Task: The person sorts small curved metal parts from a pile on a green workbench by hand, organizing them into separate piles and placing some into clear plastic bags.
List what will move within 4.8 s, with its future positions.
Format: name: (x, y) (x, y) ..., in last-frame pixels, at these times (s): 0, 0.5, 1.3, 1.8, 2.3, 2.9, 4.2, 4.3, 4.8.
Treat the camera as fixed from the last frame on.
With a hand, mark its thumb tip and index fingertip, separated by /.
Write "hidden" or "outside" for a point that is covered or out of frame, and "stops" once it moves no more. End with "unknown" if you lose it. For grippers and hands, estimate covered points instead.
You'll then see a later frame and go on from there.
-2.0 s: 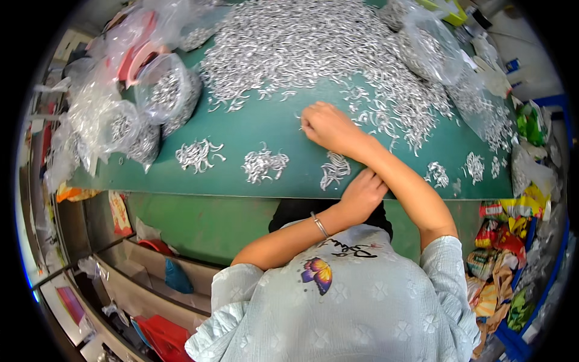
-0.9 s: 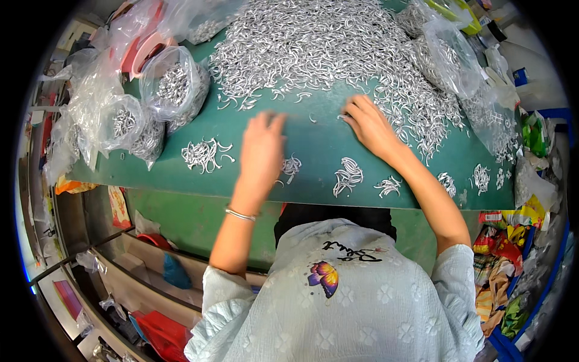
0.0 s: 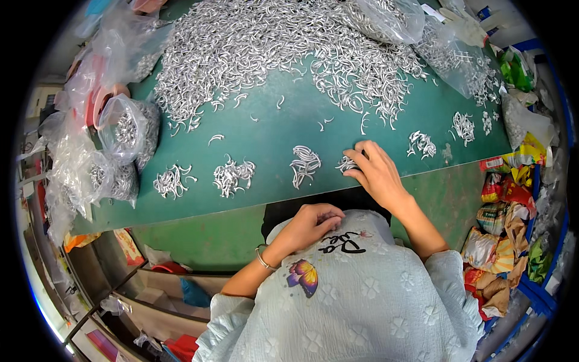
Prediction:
small bunch of curved metal parts: (305, 165) (307, 164) (331, 190) (342, 203) (405, 197) (424, 202) hidden hidden hidden
tiny bunch of curved metal parts: (346, 163) (328, 164) hidden hidden hidden hidden hidden hidden hidden
small bunch of curved metal parts: (463, 127) (463, 127) (463, 127) (463, 127) (450, 130) (444, 122) (472, 115) (476, 116) (466, 14)
left hand: (337, 220)/(342, 215) (298, 178)/(330, 179) (296, 177)/(322, 175) (348, 189)/(355, 197) (412, 182)/(412, 192) (431, 188)/(432, 200) outside outside outside
right hand: (350, 173)/(349, 153) (324, 183)/(317, 145) (318, 219)/(308, 213) (442, 155)/(470, 139) (438, 143)/(447, 113) (440, 123)/(445, 119) (478, 106)/(475, 105) (485, 106)/(480, 105) outside

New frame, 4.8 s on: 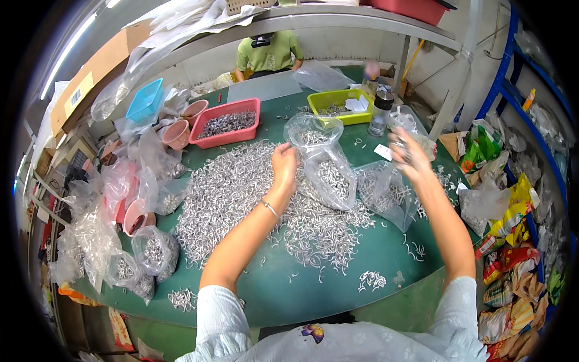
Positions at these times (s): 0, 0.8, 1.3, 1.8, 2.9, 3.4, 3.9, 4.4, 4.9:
small bunch of curved metal parts: (372, 281) (372, 281) (372, 281) (372, 281) (372, 281) (364, 298) (358, 313) (328, 202) hidden
left hand: (294, 146)/(291, 143) (323, 200)/(319, 185) (396, 291)/(408, 291) (396, 283)/(411, 281) (329, 148)/(339, 147) (351, 290)/(369, 287) (358, 300)/(369, 301) (322, 192)/(332, 190) (317, 191)/(323, 179)
right hand: (400, 129)/(394, 133) (420, 193)/(417, 189) (400, 262)/(399, 247) (396, 302)/(396, 298) (392, 269)/(392, 256) (361, 308)/(353, 290) (361, 317)/(359, 317) (377, 274)/(381, 263) (379, 271)/(382, 262)

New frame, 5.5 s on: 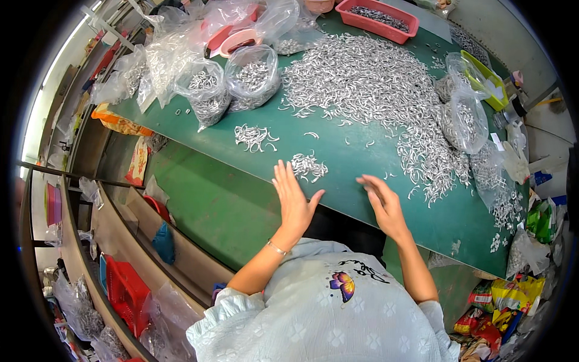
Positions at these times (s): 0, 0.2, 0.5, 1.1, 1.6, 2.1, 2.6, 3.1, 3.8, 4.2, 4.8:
small bunch of curved metal parts: (308, 167) (313, 166) (310, 166) (307, 178) (303, 181) (297, 199) (292, 217) hidden hidden hidden hidden
small bunch of curved metal parts: (254, 138) (254, 138) (254, 138) (254, 138) (254, 138) (254, 138) (254, 138) (254, 138) (254, 139) (257, 144) (249, 167)
left hand: (319, 192)/(288, 165) (326, 183)/(296, 152) (302, 172)/(290, 151) (310, 191)/(335, 208) (312, 185)/(338, 208) (314, 202)/(323, 209) (296, 202)/(306, 203) (241, 55)/(251, 56) (236, 135)/(236, 126) (236, 157)/(228, 145) (243, 174)/(231, 167)
right hand: (371, 192)/(366, 177) (342, 159)/(336, 145) (324, 167)/(323, 147) (305, 191)/(299, 167) (302, 193)/(293, 175) (303, 230)/(298, 222) (357, 199)/(355, 194) (363, 194)/(363, 186) (287, 155)/(286, 136) (263, 143)/(268, 118) (254, 169)/(249, 159)

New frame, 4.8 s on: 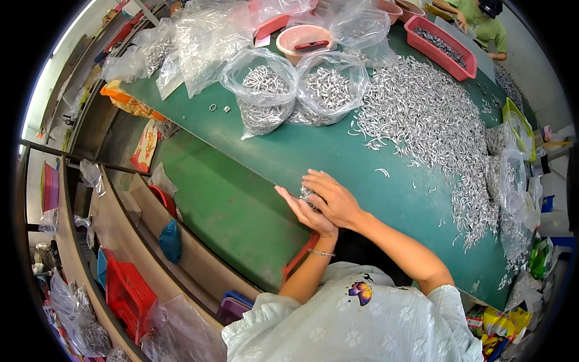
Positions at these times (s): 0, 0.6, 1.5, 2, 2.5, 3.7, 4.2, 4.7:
small bunch of curved metal parts: (308, 195) (317, 201) (319, 209) (258, 80) hidden hidden hidden hidden
clear plastic bag of metal parts: (261, 91) (261, 91) (261, 91) (261, 91) (261, 92) (266, 98) (266, 100) (257, 102)
left hand: (299, 201)/(281, 188) (299, 207)/(286, 189) (308, 204)/(298, 187) (235, 72)/(240, 58) (238, 81)/(233, 85) (255, 106)/(262, 87) (268, 112)/(279, 92) (255, 99)/(258, 79)
right hand: (312, 197)/(306, 184) (335, 203)/(339, 176) (323, 192)/(308, 193) (266, 54)/(247, 63) (286, 77)/(295, 72) (294, 80)/(298, 84) (293, 82)/(295, 87) (296, 92)/(296, 84)

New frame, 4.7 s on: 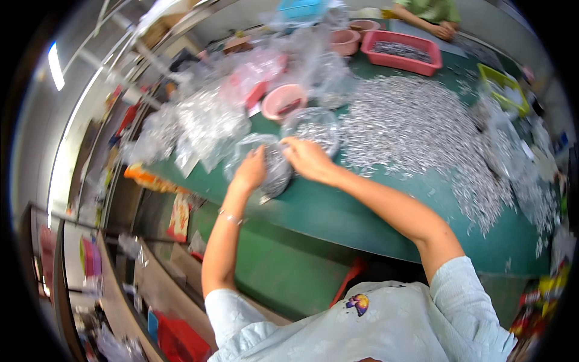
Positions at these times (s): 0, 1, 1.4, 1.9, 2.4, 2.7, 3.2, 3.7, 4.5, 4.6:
left hand: (264, 163)/(262, 146) (414, 155)/(411, 134) (407, 195)/(412, 177) (403, 213)/(406, 190) (387, 204)/(392, 196) (401, 218)/(408, 202) (390, 187)/(394, 179) (396, 214)/(406, 203) (416, 235)/(427, 220) (412, 232)/(422, 217)
right hand: (290, 152)/(289, 144) (418, 171)/(427, 150) (425, 206)/(425, 192) (431, 224)/(432, 207) (455, 211)/(456, 205) (433, 232)/(437, 216) (470, 201)/(473, 194) (458, 228)/(462, 218) (451, 232)/(454, 222) (456, 231)/(458, 221)

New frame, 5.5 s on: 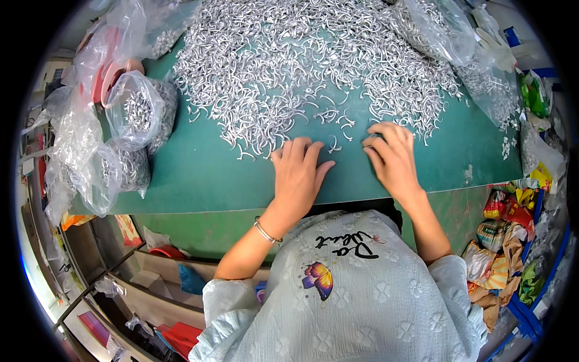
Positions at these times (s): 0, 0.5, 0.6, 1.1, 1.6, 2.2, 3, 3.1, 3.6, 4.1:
single curved metal part: (334, 143) (308, 155) (308, 150) (311, 171) hidden hidden (299, 200) (299, 201) (296, 207) (293, 213)
left hand: (325, 161)/(324, 147) (298, 164)/(298, 157) (299, 160)/(299, 152) (302, 163)/(321, 159) (275, 138)/(267, 126) (274, 164)/(270, 151) (285, 178)/(310, 180) (287, 175)/(310, 180) (300, 190)/(311, 182) (292, 193)/(305, 183)
right hand: (368, 149)/(368, 140) (359, 143)/(358, 133) (359, 133)/(357, 122) (344, 138)/(346, 134) (296, 130)/(291, 118) (319, 129)/(314, 117) (306, 131)/(311, 121) (306, 138)/(311, 131) (304, 134)/(307, 132) (317, 126)/(315, 127)

